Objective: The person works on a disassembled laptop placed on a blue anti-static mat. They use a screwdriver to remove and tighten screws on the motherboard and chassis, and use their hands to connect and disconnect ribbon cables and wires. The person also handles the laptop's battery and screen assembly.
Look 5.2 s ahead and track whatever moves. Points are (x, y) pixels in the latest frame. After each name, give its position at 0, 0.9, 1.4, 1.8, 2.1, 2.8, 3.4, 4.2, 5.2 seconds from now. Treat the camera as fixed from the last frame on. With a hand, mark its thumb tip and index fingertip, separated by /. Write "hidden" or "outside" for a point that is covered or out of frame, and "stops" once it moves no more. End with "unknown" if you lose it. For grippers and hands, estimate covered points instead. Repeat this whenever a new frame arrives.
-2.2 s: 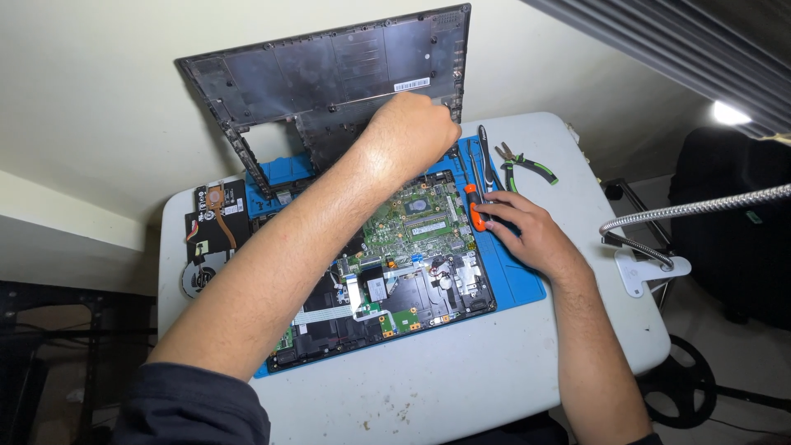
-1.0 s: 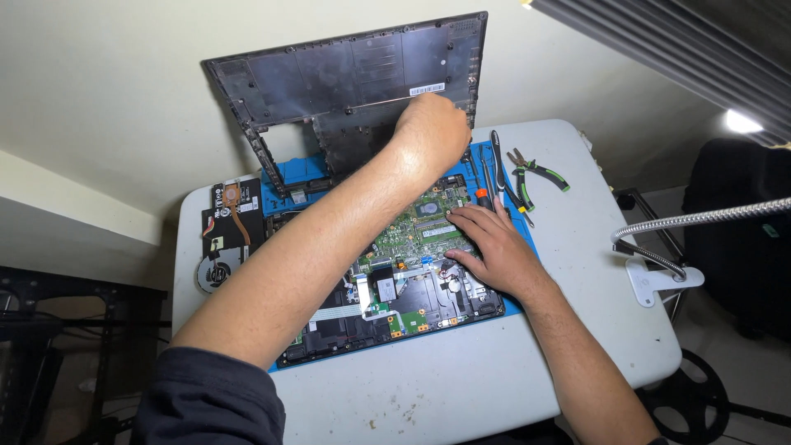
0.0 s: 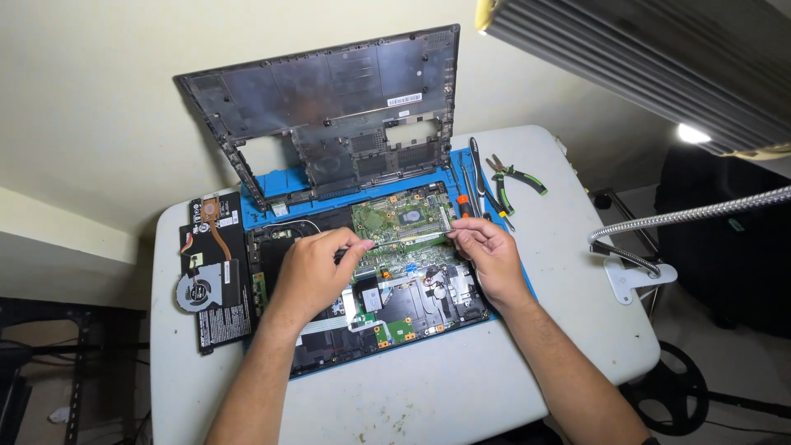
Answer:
thin black precision screwdriver with tape on its shaft: (386, 245) (378, 261) (315, 234) (209, 248) (196, 254) (195, 256) (205, 249) (207, 242) hidden
left hand: (369, 243)/(361, 256) (357, 261)/(352, 269) (296, 245)/(289, 249) (193, 260)/(182, 254) (183, 262)/(175, 249) (178, 267)/(173, 256) (189, 258)/(185, 249) (192, 248)/(188, 240) (224, 215)/(217, 237)
right hand: (460, 230)/(453, 221) (505, 246)/(504, 240) (488, 224)/(482, 220) (409, 281)/(399, 259) stops

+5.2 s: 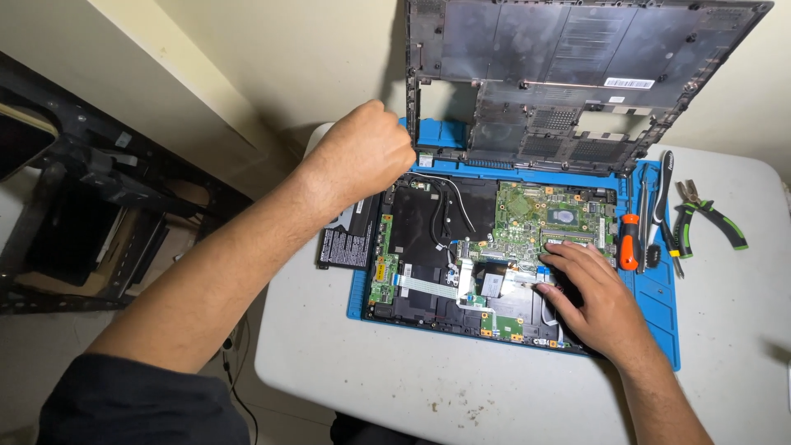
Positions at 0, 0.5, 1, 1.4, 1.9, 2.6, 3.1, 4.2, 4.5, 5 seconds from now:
thin black precision screwdriver with tape on its shaft: hidden hidden hidden hidden hidden hidden hidden (491, 280) (475, 268) (483, 276)
left hand: (388, 149)/(376, 168) (389, 135)/(380, 149) (388, 134)/(380, 144) (389, 131)/(381, 141) (389, 129)/(386, 141) (395, 134)/(387, 137) (390, 133)/(382, 143) (465, 288)/(459, 280) (453, 277)/(442, 271) (463, 284)/(450, 275)
right hand: (539, 286)/(541, 258) (540, 287)/(541, 260) (541, 288)/(540, 260) (540, 288)/(540, 261) (540, 287)/(541, 260) (540, 289)/(541, 261) (542, 289)/(542, 261) (558, 283)/(561, 281) (650, 279)/(650, 273) (664, 288)/(659, 280)

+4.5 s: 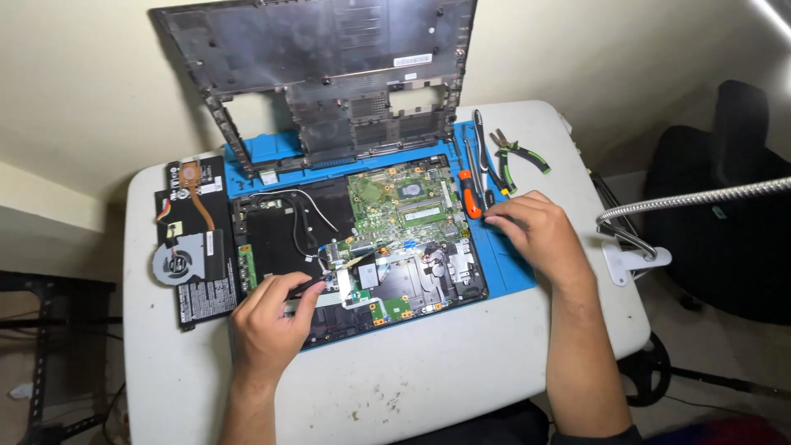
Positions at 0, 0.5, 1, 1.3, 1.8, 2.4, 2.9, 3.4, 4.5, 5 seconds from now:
thin black precision screwdriver with tape on its shaft: (340, 268) (353, 273) (261, 246) (181, 233) (199, 214) (198, 213) (203, 208) (206, 205) (230, 198) (231, 197)
left hand: (321, 285)/(308, 284) (335, 288)/(320, 284) (240, 270)/(234, 270) (156, 246)/(147, 238) (182, 220)/(177, 212) (177, 222)/(171, 212) (183, 209)/(177, 209) (184, 201)/(181, 201) (207, 172)/(187, 178) (215, 159)/(203, 170)
right hand: (487, 221)/(486, 216) (504, 224)/(500, 219) (496, 207)/(492, 202) (406, 280)/(397, 239) stops

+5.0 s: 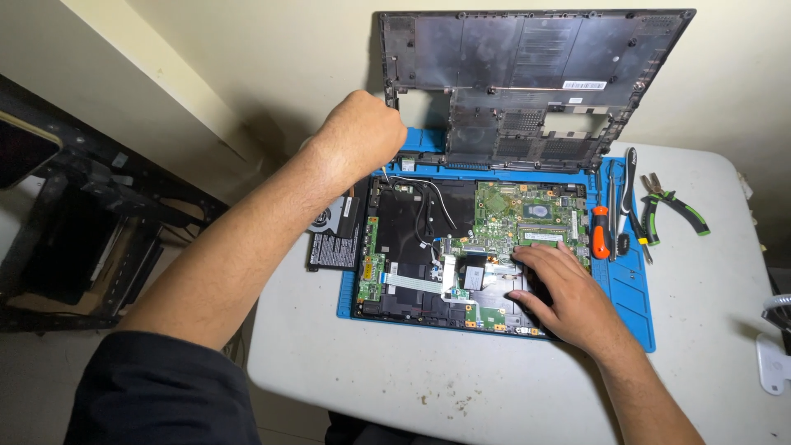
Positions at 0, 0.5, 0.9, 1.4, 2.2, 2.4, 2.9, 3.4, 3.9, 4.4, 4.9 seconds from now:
thin black precision screwdriver with tape on its shaft: (382, 171) (381, 168) (380, 168) (384, 169) (385, 171) (385, 173) (383, 175) (381, 177) (396, 210) (472, 280) (462, 276)
left hand: (381, 136)/(369, 143) (373, 129)/(369, 138) (373, 130)/(371, 140) (376, 130)/(372, 139) (377, 135)/(370, 142) (379, 139)/(369, 145) (383, 140)/(371, 147) (366, 146)/(361, 155) (366, 208)/(366, 224) (444, 280)/(443, 285) (432, 279)/(432, 279)
right hand: (512, 294)/(513, 255) (511, 295)/(513, 257) (511, 294)/(512, 257) (511, 294)/(512, 256) (511, 295)/(512, 258) (511, 295)/(512, 257) (512, 295)/(513, 258) (511, 295)/(513, 258) (521, 284)/(523, 255) (530, 278)/(535, 267) (625, 269)/(627, 257)

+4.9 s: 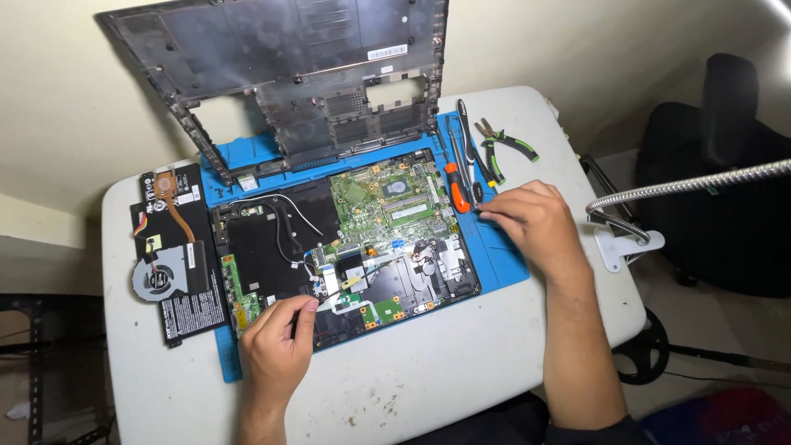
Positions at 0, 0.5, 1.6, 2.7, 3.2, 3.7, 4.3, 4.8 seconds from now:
thin black precision screwdriver with tape on its shaft: (342, 287) (339, 288) (173, 244) (212, 213) hidden hidden hidden hidden
left hand: (311, 304)/(313, 302) (312, 303)/(312, 302) (161, 260)/(143, 254) (188, 193)/(180, 211) (212, 185)/(184, 201) (198, 174)/(188, 196) (199, 171)/(201, 180) (199, 167)/(199, 182)
right hand: (483, 219)/(481, 208) (487, 216)/(485, 210) (399, 267)/(394, 244) (403, 267)/(400, 241) stops

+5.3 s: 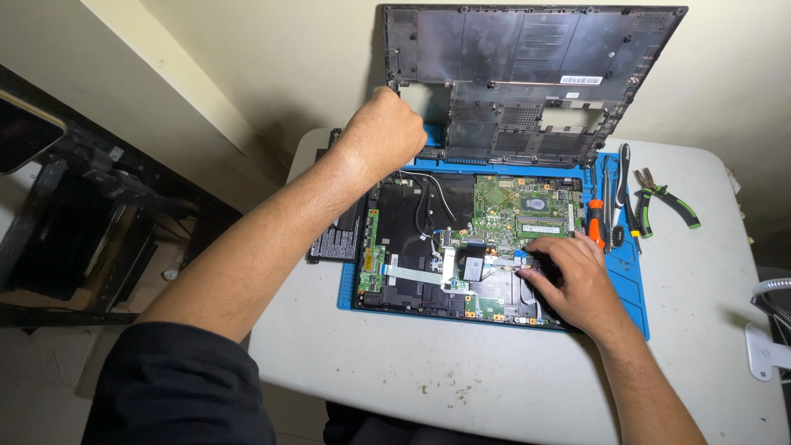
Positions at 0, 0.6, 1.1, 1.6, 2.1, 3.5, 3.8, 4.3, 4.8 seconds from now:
thin black precision screwdriver with tape on its shaft: hidden hidden (371, 165) (371, 164) (372, 163) hidden hidden (385, 167) (443, 245)
left hand: (388, 130)/(381, 143) (384, 137)/(374, 149) (361, 166)/(349, 157) (357, 163)/(357, 150) (354, 162)/(357, 149) (397, 134)/(394, 145) (395, 133)/(387, 146) (368, 134)/(362, 148) (419, 233)/(413, 256)

